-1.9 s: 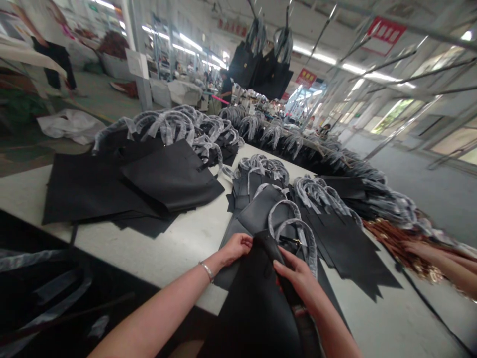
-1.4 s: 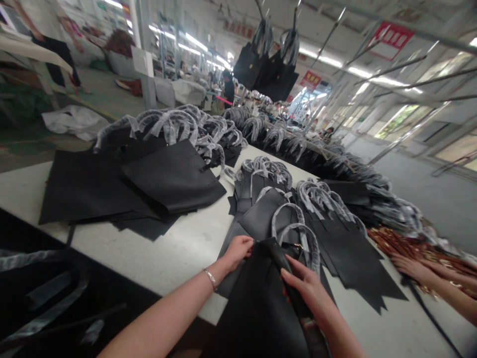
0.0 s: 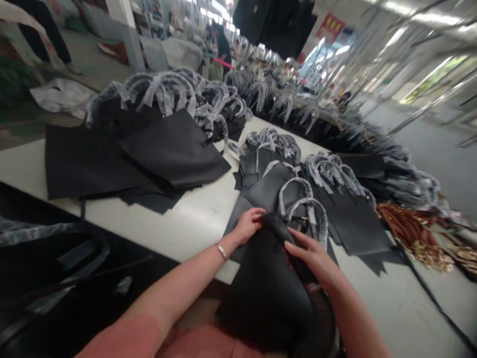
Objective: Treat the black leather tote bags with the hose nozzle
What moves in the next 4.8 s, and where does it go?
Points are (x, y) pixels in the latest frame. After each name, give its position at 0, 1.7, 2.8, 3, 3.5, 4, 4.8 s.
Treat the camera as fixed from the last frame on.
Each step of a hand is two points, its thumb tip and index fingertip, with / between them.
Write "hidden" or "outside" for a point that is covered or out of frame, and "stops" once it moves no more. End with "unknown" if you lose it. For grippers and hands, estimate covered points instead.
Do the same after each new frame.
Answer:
black hose nozzle: (286, 237) outside (322, 322) (328, 309) (324, 302) (320, 296) (323, 310)
black leather tote bag: (265, 283) (300, 297) (289, 307) (281, 296) (284, 277) (287, 289) (289, 295)
left hand: (267, 226)/(266, 213) (230, 304)/(225, 313) (260, 288)/(261, 290) (303, 242)/(308, 238) (319, 234)/(320, 235) (311, 264)/(308, 252) (306, 290)/(305, 281)
right hand: (287, 239)/(285, 225) outside/(272, 357) outside/(324, 309) (337, 338)/(326, 300) unknown

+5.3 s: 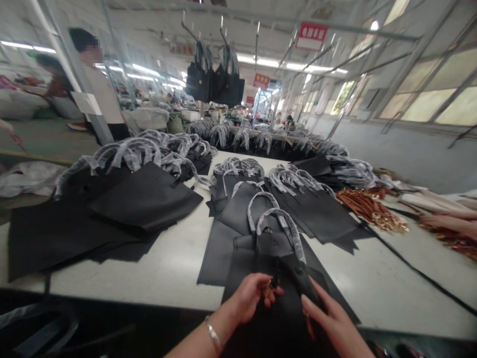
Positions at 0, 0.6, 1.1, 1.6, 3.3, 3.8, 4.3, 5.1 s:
black hose nozzle: (300, 279) (295, 303) (297, 291) (314, 289) hidden hidden (312, 294) (318, 265)
black leather tote bag: (268, 303) (271, 324) (272, 320) (276, 319) (246, 280) (278, 310) (275, 319) (273, 298)
left hand: (271, 281)/(278, 286) (280, 292)/(280, 288) (276, 295)/(279, 290) (262, 266)/(261, 256) (243, 200)/(249, 192) (277, 238)/(276, 243) (268, 292)/(274, 282) (268, 291)/(273, 280)
right hand: (304, 296)/(302, 278) (305, 323)/(302, 299) (304, 314)/(301, 292) (316, 301)/(318, 286) unknown

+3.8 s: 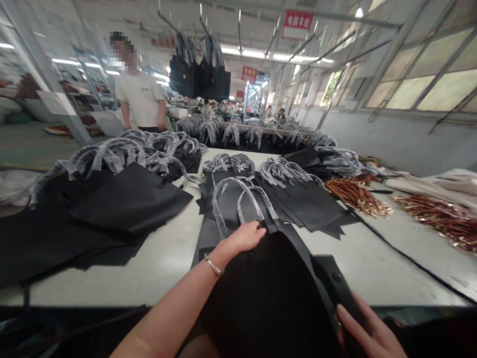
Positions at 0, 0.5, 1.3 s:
black hose nozzle: hidden (298, 280) (304, 252)
black leather tote bag: (265, 298) (264, 307) (262, 287)
left hand: (262, 230)/(262, 235) (257, 283)/(263, 273) (257, 281)/(262, 271)

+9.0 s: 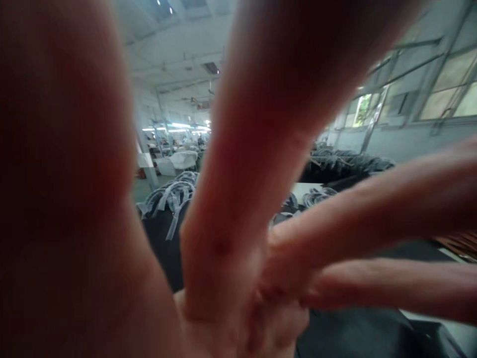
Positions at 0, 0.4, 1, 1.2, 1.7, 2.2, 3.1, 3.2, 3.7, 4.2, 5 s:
black hose nozzle: hidden outside (382, 338) (369, 313) (354, 331) (308, 335) outside outside outside (424, 353) (444, 344)

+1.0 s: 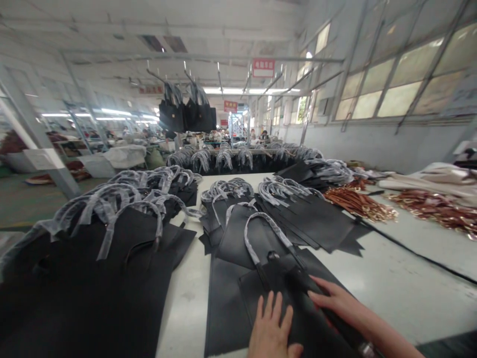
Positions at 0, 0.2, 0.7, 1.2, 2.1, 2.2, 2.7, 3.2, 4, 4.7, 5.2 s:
black hose nozzle: (306, 283) (298, 268) (287, 286) (255, 304) (315, 307) (316, 309) (334, 303) (327, 283) (338, 272) (375, 279) outside
black leather tote bag: (291, 313) (289, 308) (291, 320) (299, 341) outside outside (307, 357) (315, 349) (313, 345) (293, 342) (282, 345)
left hand: (302, 350)/(293, 305) (303, 352)/(293, 306) outside/(295, 319) outside/(297, 341) outside/(295, 334) outside/(295, 325) (308, 357)/(295, 311) (310, 356)/(300, 312) (303, 354)/(300, 313) (282, 320)/(277, 291) (273, 316)/(266, 288)
right hand: (307, 288)/(300, 275) (300, 278)/(295, 264) (290, 297)/(281, 279) (259, 319)/(250, 299) (317, 324)/(316, 294) (316, 324)/(317, 294) (333, 307)/(328, 293) (319, 279)/(321, 283) (328, 263)/(328, 268) (368, 278)/(363, 272) outside

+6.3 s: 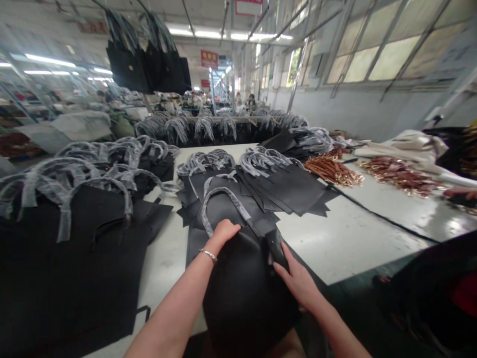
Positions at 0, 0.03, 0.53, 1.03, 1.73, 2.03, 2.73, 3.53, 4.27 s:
black hose nozzle: (277, 251) (277, 250) (278, 249) (278, 250) (276, 250) (257, 254) (248, 268) (244, 265) (261, 252)
black leather tote bag: (246, 283) (246, 283) (246, 285) (247, 287) (246, 292) (246, 298) (247, 302) (244, 309) (246, 299)
left hand: (239, 228)/(236, 232) (239, 228)/(236, 232) (223, 204)/(221, 205) (218, 225)/(214, 224) (225, 248)/(220, 246) (228, 253)/(222, 249) (239, 263)/(231, 253) (221, 249)/(224, 257) (221, 245)/(219, 250)
right hand: (276, 263)/(282, 243) (277, 262)/(283, 243) (278, 259)/(285, 242) (276, 263)/(285, 242) (276, 262)/(284, 241) (266, 280)/(264, 249) (253, 286)/(246, 253) (259, 293)/(248, 257) (263, 273)/(257, 241)

